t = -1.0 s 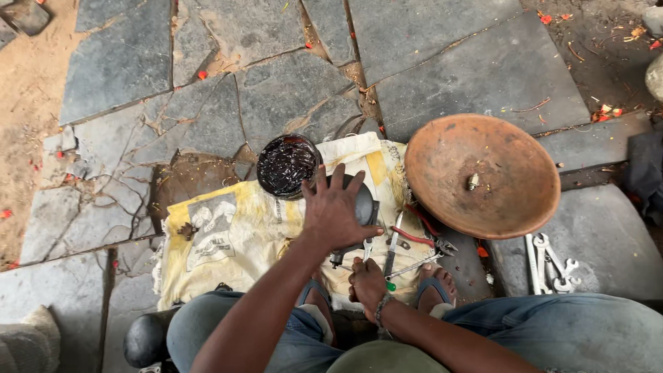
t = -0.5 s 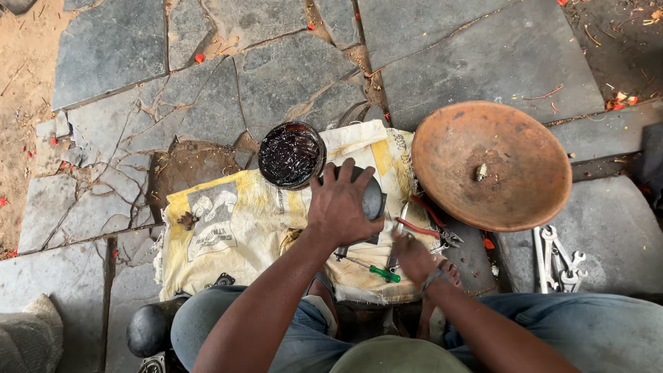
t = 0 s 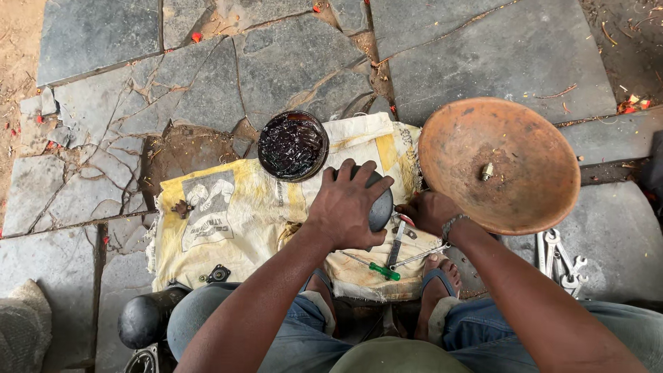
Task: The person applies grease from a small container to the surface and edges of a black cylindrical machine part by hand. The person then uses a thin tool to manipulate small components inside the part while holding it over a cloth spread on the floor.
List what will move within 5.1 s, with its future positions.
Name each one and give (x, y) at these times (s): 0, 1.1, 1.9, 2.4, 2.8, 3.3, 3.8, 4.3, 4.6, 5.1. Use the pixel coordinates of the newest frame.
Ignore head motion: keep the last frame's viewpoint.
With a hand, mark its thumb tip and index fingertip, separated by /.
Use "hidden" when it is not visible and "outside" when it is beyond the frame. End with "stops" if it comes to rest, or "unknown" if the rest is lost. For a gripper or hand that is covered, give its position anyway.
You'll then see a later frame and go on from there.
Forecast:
black domed cylindrical machine part: (367, 203) (366, 208) (365, 203) (356, 207) (360, 202) (361, 202) (358, 200) (356, 205) (352, 197) (353, 196)
small silver wrench: hidden (407, 222) (404, 212) (412, 219) (396, 202) (393, 198) (395, 198) (398, 198) (380, 182) (384, 188)
left hand: (380, 239)/(386, 178) (382, 239)/(369, 171) (372, 243)/(374, 180) (382, 228)/(348, 172) (371, 232)/(366, 170) (373, 232)/(369, 171) (371, 233)/(373, 171) (376, 224)/(348, 168) (374, 218)/(348, 164) (374, 216)/(349, 163)
right hand: (399, 215)/(400, 212) (401, 226)/(404, 237) (396, 218)/(408, 219) (408, 210)/(417, 215) (398, 200)/(409, 201) (390, 201)/(405, 199) (392, 221)/(404, 206) (403, 195)/(417, 205) (382, 182)/(396, 187) (383, 190)/(398, 200)

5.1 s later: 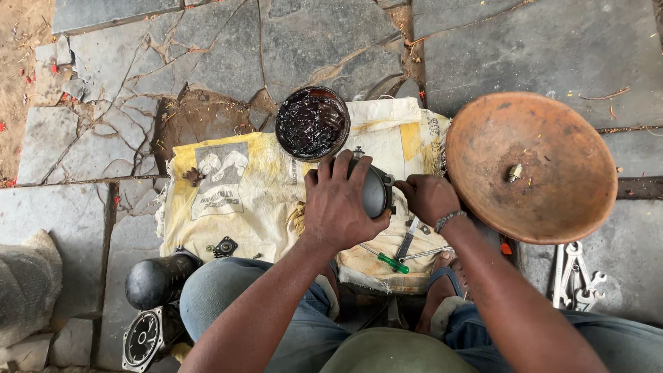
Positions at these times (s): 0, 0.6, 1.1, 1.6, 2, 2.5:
small silver wrench: (397, 184) (406, 192) (412, 233) (417, 263) (403, 258) (403, 258)
left hand: (386, 215)/(364, 157) (387, 218)/(365, 160) (387, 220)/(359, 160) (366, 176)/(346, 153) (348, 155)/(346, 144) (368, 160)/(352, 155)
right hand: (394, 186)/(409, 197) (398, 195)/(408, 200) (427, 214)/(430, 218) (421, 260)/(428, 268) (429, 204)/(412, 207) (419, 189)/(406, 210)

